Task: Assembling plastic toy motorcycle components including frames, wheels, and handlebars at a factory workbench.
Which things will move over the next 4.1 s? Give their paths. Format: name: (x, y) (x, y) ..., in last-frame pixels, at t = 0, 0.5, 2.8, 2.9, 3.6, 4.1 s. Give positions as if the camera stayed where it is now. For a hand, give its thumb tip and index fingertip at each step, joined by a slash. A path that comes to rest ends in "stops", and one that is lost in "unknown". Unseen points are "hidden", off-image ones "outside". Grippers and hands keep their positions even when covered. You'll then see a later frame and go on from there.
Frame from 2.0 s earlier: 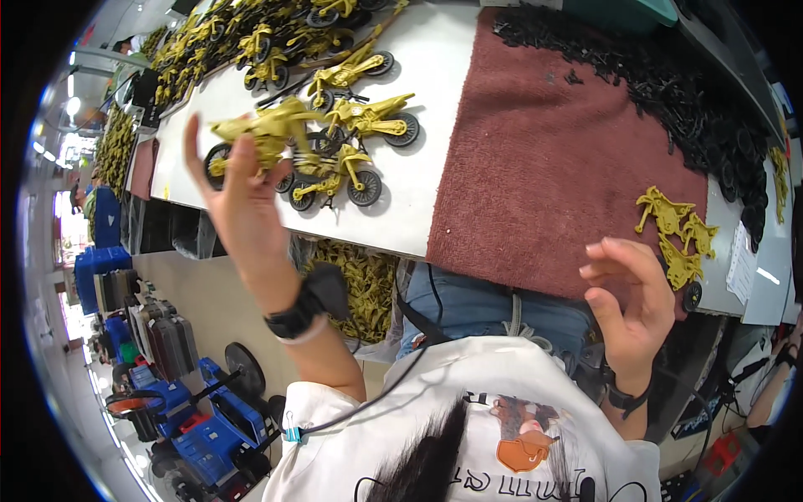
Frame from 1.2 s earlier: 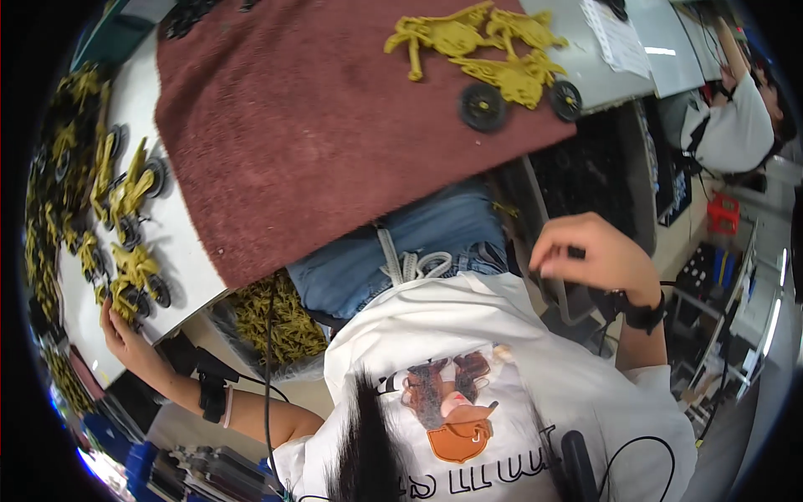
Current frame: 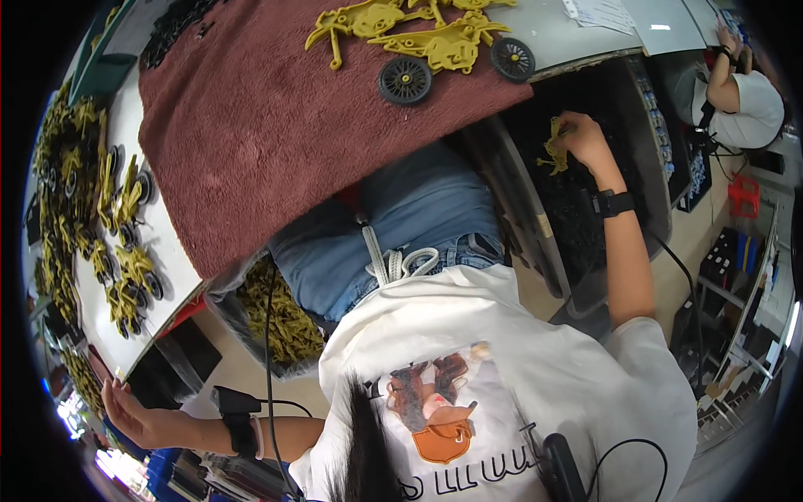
yellow motorcycle frame half with axle pegs: (556, 147) (559, 139) (597, 156) (598, 160) (545, 111) (584, 136)
left hand: (112, 392)/(105, 379) (157, 406)/(149, 397) (294, 345)/(293, 340) (300, 349)/(299, 344) (325, 358)/(322, 354) (335, 362)/(337, 359)
right hand: (556, 143)/(559, 128) (562, 136)/(559, 128) (591, 141)/(588, 139) (592, 146)/(589, 144) (536, 132)/(539, 113) (546, 161)/(544, 139)

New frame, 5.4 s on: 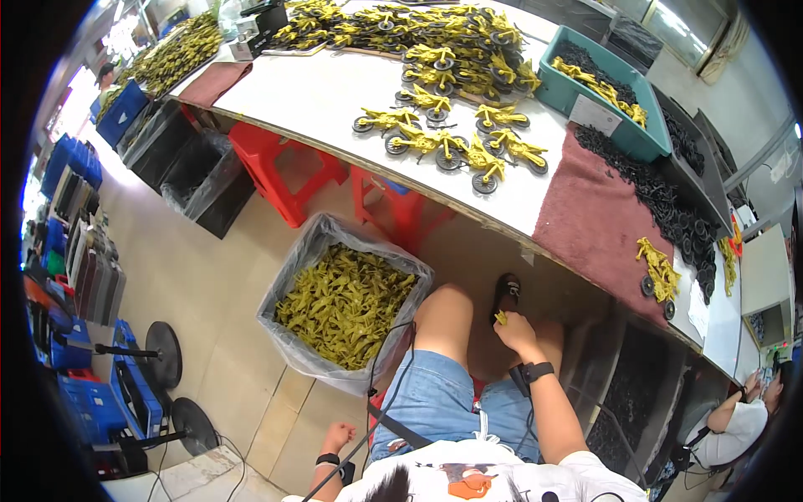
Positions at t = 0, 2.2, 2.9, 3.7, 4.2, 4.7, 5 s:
yellow motorcycle frame half with axle pegs: (502, 318) hidden (461, 302) (654, 343) (672, 323) (659, 331) (643, 298)
red plastic stool: (376, 412) (417, 414) (377, 423) hidden hidden hidden hidden
left hand: (348, 429)/(355, 429) (366, 462)/(372, 462) (369, 435)/(370, 432) (500, 276)/(526, 248) (540, 276)/(550, 249) (530, 256)/(571, 231) (532, 253)/(566, 240)
right hand: (496, 324)/(502, 322) (497, 318)/(502, 310) (478, 303)/(481, 295) (632, 349)/(632, 338) (650, 347)/(643, 337) (624, 345)/(627, 330) (611, 311)/(610, 303)

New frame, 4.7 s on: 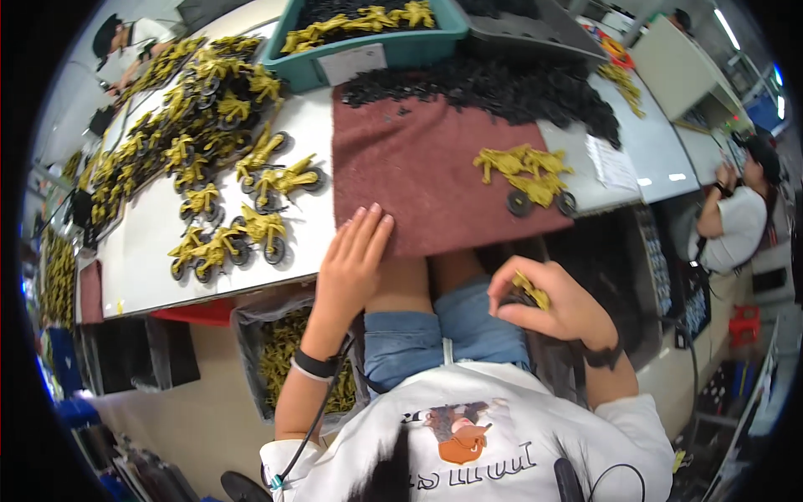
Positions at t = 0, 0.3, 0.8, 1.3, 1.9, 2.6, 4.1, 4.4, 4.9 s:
yellow motorcycle frame half with axle pegs: (531, 291) (494, 266) (487, 239) (471, 192) (449, 176) (462, 142) (378, 204) stops
black toy wheel: hidden hidden hidden (449, 217) (444, 229) (444, 229) (456, 206) (408, 201) (415, 208)
black toy wheel: hidden hidden hidden hidden (439, 168) (408, 150) (370, 146) (330, 210) (350, 225)
left hand: (371, 263)/(388, 218) (370, 261)/(393, 225) (368, 280)/(376, 248) (386, 280)/(385, 216) (430, 245)/(433, 213) (346, 228)/(350, 208) (372, 170)/(382, 148) (334, 236)/(328, 203) (353, 245)/(350, 212)
right hand: (502, 314)/(499, 294) (472, 280)/(469, 270) (484, 246)/(473, 239) (434, 212)/(439, 198) (442, 189)/(425, 150) (425, 140)/(432, 129) (466, 230)/(455, 195) (416, 224)/(413, 196) (422, 230)/(418, 202)

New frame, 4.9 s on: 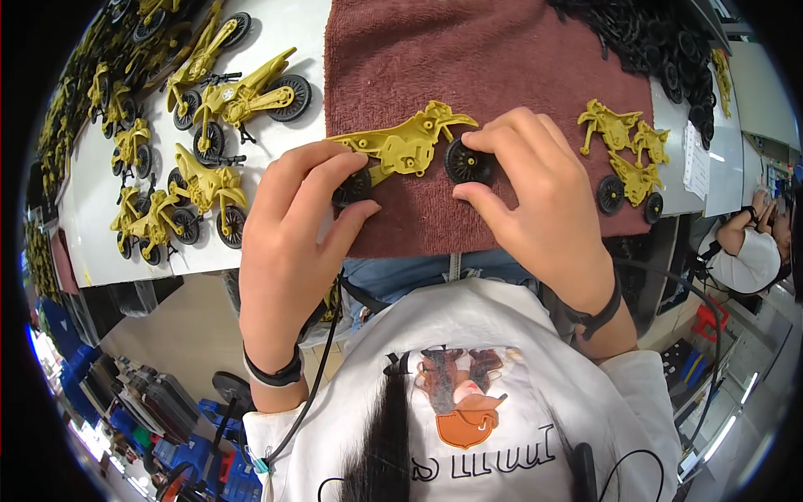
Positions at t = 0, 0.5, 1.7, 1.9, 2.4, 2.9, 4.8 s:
black toy wheel: (469, 161) (473, 158) (499, 185) stops
black toy wheel: (351, 186) (367, 184) (388, 181) stops
black toy handlebar: hidden hidden hidden hidden (694, 149) (622, 166) (477, 107)
left hand: (355, 207)/(351, 157) (369, 206)/(363, 164) (416, 146)/(419, 119) (411, 243)/(407, 218) (419, 234)/(404, 235) (447, 204)/(427, 220) (663, 272)/(673, 232)
right hand: (471, 192)/(477, 152) (471, 192)/(484, 156) (597, 14)/(598, 9) outside (710, 189)/(700, 155) (611, 184)/(600, 166) unknown

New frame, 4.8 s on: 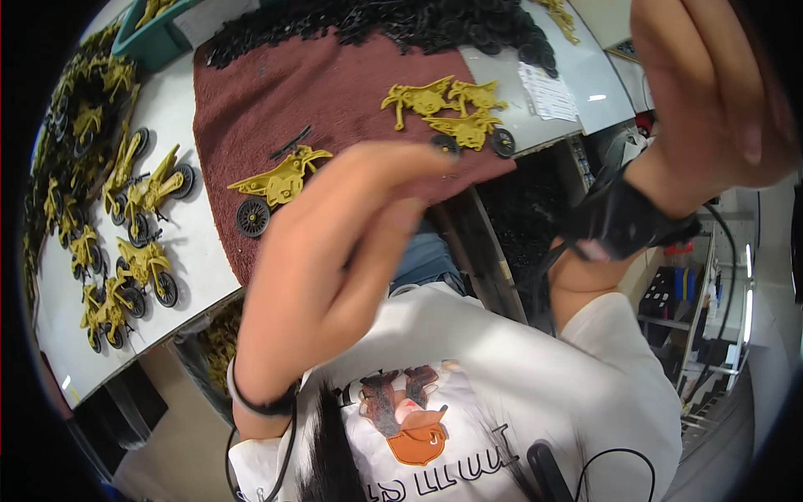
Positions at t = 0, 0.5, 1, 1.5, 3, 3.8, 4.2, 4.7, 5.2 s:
left hand: (413, 208)/(429, 168) (596, 279)/(605, 267) (538, 285)/(542, 289) (534, 296)/(554, 287) (437, 284)/(459, 279) (304, 305)/(316, 289) (257, 242)/(266, 235) (254, 248)/(259, 231) (274, 236)/(263, 201)
right hand: (710, 14)/(679, 19) (791, 203)/(795, 261) (770, 194)/(772, 207) (774, 144)/(768, 152) (600, 233)/(598, 229) (567, 101)/(567, 89) (520, 77)/(510, 46) (530, 83)/(515, 57) (424, 58)/(394, 36)

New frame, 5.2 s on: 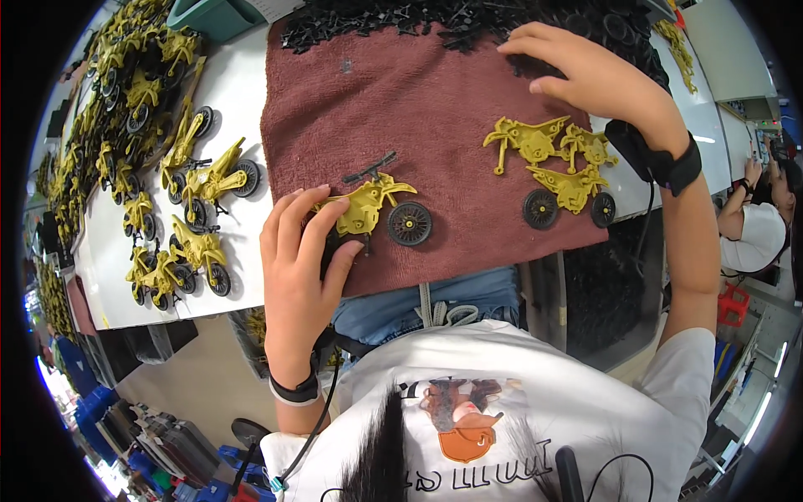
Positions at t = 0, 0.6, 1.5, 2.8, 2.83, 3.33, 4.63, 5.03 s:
yellow motorcycle frame half with axle pegs: (361, 207) (361, 207) (361, 207) (367, 219) (367, 220) (343, 253) (420, 269) (412, 289)
yellow motorcycle frame cover half: (528, 139) (525, 133) (362, 219) (372, 227) (372, 228) (346, 267) (424, 280) (416, 300)
black toy wheel: (409, 223) (409, 223) hidden (422, 226) (422, 228) hidden (463, 300) (464, 326)
black toy wheel: (324, 235) (324, 235) (324, 235) (324, 246) (324, 248) (300, 285) hidden hidden
black toy handlebar: (369, 167) (369, 167) (369, 167) (382, 186) (383, 187) (387, 248) hidden (438, 353)
small black toy kickstand: (366, 247) (366, 247) hidden hidden hidden hidden (376, 291) (372, 311)
left hand: (345, 246)/(337, 206) (322, 249)/(316, 203) (338, 253)/(338, 199) (338, 257)/(326, 215) (339, 257)/(325, 215) (345, 286)/(317, 232) (373, 285)/(363, 262) (364, 296)/(358, 281)
right hand: (532, 78)/(503, 46) (534, 137)/(503, 108) (399, 226)/(383, 189) (392, 236)/(417, 153) (392, 237)/(419, 153) (385, 307)/(388, 223) (388, 297)/(377, 250) (377, 314)/(368, 271)

